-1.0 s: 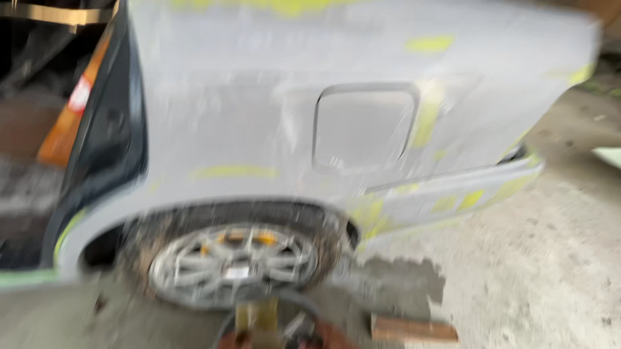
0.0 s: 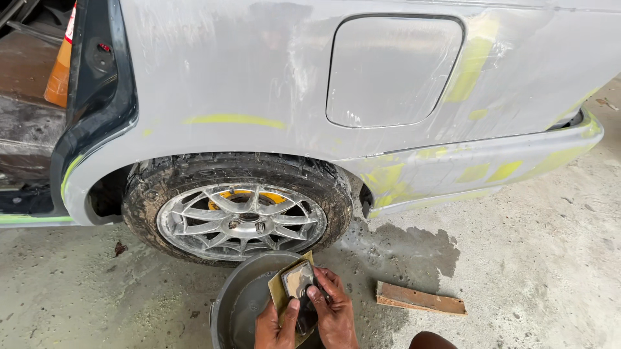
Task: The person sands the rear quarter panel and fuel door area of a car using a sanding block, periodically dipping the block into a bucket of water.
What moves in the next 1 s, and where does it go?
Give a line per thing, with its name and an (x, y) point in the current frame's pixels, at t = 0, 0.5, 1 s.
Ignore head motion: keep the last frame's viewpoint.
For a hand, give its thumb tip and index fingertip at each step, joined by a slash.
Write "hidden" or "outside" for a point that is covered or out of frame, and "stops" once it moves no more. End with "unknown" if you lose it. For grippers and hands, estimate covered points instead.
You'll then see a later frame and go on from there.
sanding block wrapped in sandpaper: (296, 291) (288, 298) (286, 312)
left hand: (297, 307)/(284, 282) (281, 310)/(278, 291) (288, 325)/(282, 318)
right hand: (312, 294)/(312, 275) (302, 298)/(317, 271) (280, 328)/(297, 299)

